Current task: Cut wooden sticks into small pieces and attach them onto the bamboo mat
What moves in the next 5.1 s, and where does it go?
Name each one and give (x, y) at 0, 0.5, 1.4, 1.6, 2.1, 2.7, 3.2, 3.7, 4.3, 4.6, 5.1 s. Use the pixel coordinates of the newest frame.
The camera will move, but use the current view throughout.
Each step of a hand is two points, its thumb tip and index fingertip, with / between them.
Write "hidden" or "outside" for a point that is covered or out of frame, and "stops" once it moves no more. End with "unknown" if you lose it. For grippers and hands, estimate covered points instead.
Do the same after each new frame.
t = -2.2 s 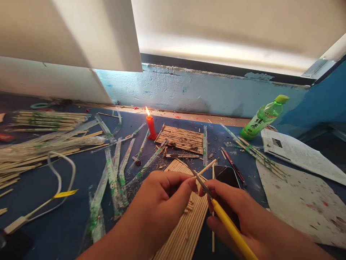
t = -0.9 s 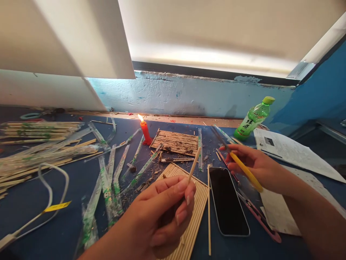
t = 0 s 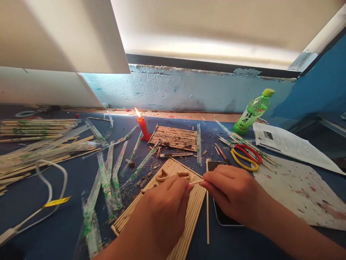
red and yellow scissors: (240, 152) (240, 152) (240, 152) (240, 152) (240, 152) (240, 152) (240, 152) (240, 152) (236, 144) (215, 183) (199, 195)
short wooden stick: (197, 182) (198, 174) (194, 198) (195, 196) (194, 193) (195, 193) (196, 194) (200, 187) (193, 170) (181, 159) (190, 163)
left hand: (189, 187)/(188, 203) (188, 192)/(177, 214) (196, 191)/(204, 215) (196, 189)/(202, 213) (197, 190)/(199, 231) (199, 191)/(205, 212) (199, 191)/(205, 213) (196, 194)/(200, 211) (188, 178)/(194, 194) (175, 170)/(179, 186) (176, 179)/(180, 192)
right hand: (204, 183)/(207, 190) (205, 179)/(211, 191) (207, 199)/(198, 202) (206, 198)/(197, 201) (197, 199)/(191, 195) (196, 193)/(194, 196) (195, 199)/(196, 199) (214, 172)/(209, 165) (237, 155)/(234, 140) (216, 200)/(203, 162) (205, 232)/(187, 177)

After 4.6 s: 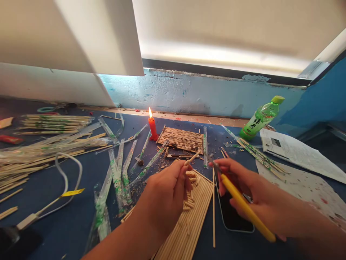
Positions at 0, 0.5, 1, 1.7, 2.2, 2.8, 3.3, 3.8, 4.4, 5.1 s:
red and yellow scissors: (227, 183) (214, 192) (210, 193) (208, 193) (210, 197) (212, 195) stops
short wooden stick: (192, 159) (199, 164) (199, 166) (199, 167) (201, 169) (199, 167) (200, 170) (200, 170) (200, 172) (202, 165)
left hand: (186, 169)/(190, 185) (186, 179)/(190, 191) (187, 178)/(191, 195) (183, 184)/(192, 193) (184, 184)/(191, 196) (193, 165)/(196, 183) (199, 170)/(196, 188) (200, 172)/(197, 187) (195, 180)/(199, 190) (200, 167)/(200, 180)
right hand: (225, 202)/(212, 164) (215, 232)/(197, 177) (209, 224)/(195, 176) (207, 222)/(195, 179) (208, 222)/(200, 209) (206, 213)/(195, 198) (206, 217)/(191, 197) (207, 214)/(196, 201) (207, 215)/(193, 198) (207, 216)/(194, 187)

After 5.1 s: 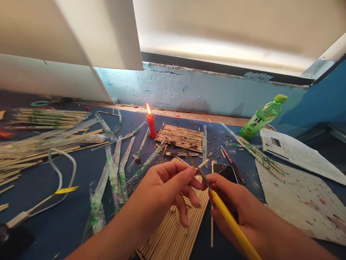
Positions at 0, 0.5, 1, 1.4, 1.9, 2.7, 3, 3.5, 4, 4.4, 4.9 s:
red and yellow scissors: (214, 196) (214, 200) (216, 194) (232, 167) (239, 157) (244, 159) stops
long wooden stick: (212, 220) (212, 220) (212, 220) (212, 220) (212, 220) (227, 170) (223, 180) (224, 174) (226, 170) (229, 161) outside
left hand: (199, 167)/(199, 180) (201, 178)/(199, 187) (201, 176)/(198, 185) (198, 190)/(192, 195) (188, 190)/(189, 195) (207, 188)/(202, 191) (209, 198)/(205, 204) (212, 201)/(209, 212) (216, 210)/(204, 205) (216, 197)/(201, 189) (221, 218)/(218, 212)
right hand: (206, 217)/(193, 187) (211, 220)/(194, 196) (209, 208)/(206, 203) (231, 169)/(226, 156) (243, 160)/(239, 152) (211, 199)/(209, 206) (220, 192)/(206, 193) (220, 197)/(210, 197) (219, 195)/(212, 196) (212, 191)/(215, 189) (281, 182)/(280, 187)

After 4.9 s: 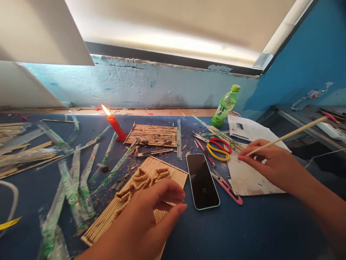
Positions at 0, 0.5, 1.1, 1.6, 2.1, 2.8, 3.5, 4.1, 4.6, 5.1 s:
red and yellow scissors: (214, 146) (214, 146) (214, 146) (214, 146) (214, 146) (214, 146) (214, 146) (214, 146) (209, 146) (214, 138)
long wooden stick: (282, 139) (266, 164) (248, 159) (251, 155) (237, 153) (185, 151) (181, 155) (182, 153) (174, 144) (153, 145)
left hand: (184, 204)/(184, 200) (269, 248)/(253, 208) (271, 247)/(249, 205) (270, 246)/(249, 206) (217, 186)/(219, 191) (177, 185)/(177, 191) (182, 186)/(180, 196) (186, 193)/(182, 202) (176, 184)/(172, 189) (165, 177)/(167, 184)
right hand: (236, 161)/(237, 164) (247, 175)/(245, 177) (245, 173)/(245, 178) (246, 173)/(246, 176) (224, 182)/(221, 181) (172, 183)/(172, 184) (171, 187)/(171, 187) (169, 192)/(170, 194) (214, 151)/(211, 143) (214, 147)/(214, 136)

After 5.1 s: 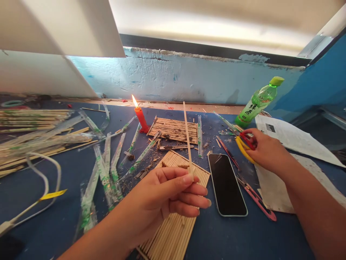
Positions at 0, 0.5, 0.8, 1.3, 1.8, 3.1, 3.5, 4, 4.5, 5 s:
red and yellow scissors: (242, 139) (239, 188) (228, 194) (222, 195) (222, 194) (217, 195) (216, 195) (211, 196) (212, 195) (214, 199)
long wooden stick: (188, 139) (197, 131) (213, 133) (214, 138) (207, 141) (212, 143) (215, 140) (210, 144) (213, 142) (211, 147)
left hand: (197, 175)/(200, 184) (202, 180)/(204, 190) (200, 186)/(203, 193) (202, 185)/(205, 199) (200, 182)/(198, 195) (199, 177)/(197, 185) (196, 174)/(198, 187) (200, 174)/(193, 185) (196, 173)/(198, 183) (201, 177)/(196, 188)
right hand: (242, 148)/(241, 136) (236, 204)/(213, 168) (231, 211)/(205, 173) (227, 215)/(201, 175) (225, 213)/(206, 186) (215, 211)/(198, 182) (211, 206)/(196, 189) (210, 217)/(187, 189) (212, 206)/(193, 183) (213, 211)/(203, 212)

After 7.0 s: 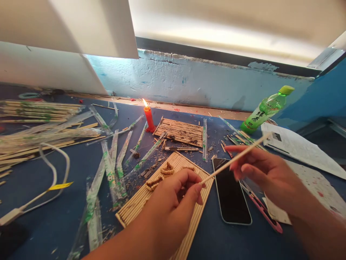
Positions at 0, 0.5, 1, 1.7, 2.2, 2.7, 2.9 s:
red and yellow scissors: (243, 150) (243, 150) (243, 150) (243, 150) (243, 150) (249, 153) (252, 163)
long wooden stick: (235, 158) (280, 180) (292, 169) (232, 174) (228, 162) (227, 152) (216, 139)
left hand: (204, 183)/(202, 195) (203, 195)/(201, 217) (204, 183)/(214, 211) (219, 193)/(236, 247) (215, 190)/(225, 226) (201, 183)/(203, 204) (190, 176)/(194, 192)
right hand: (238, 164)/(226, 152) (233, 187)/(224, 189) (250, 171)/(239, 179) (219, 180)/(217, 188) (243, 153)/(233, 153) (251, 157)/(247, 146) (252, 179)/(239, 153)

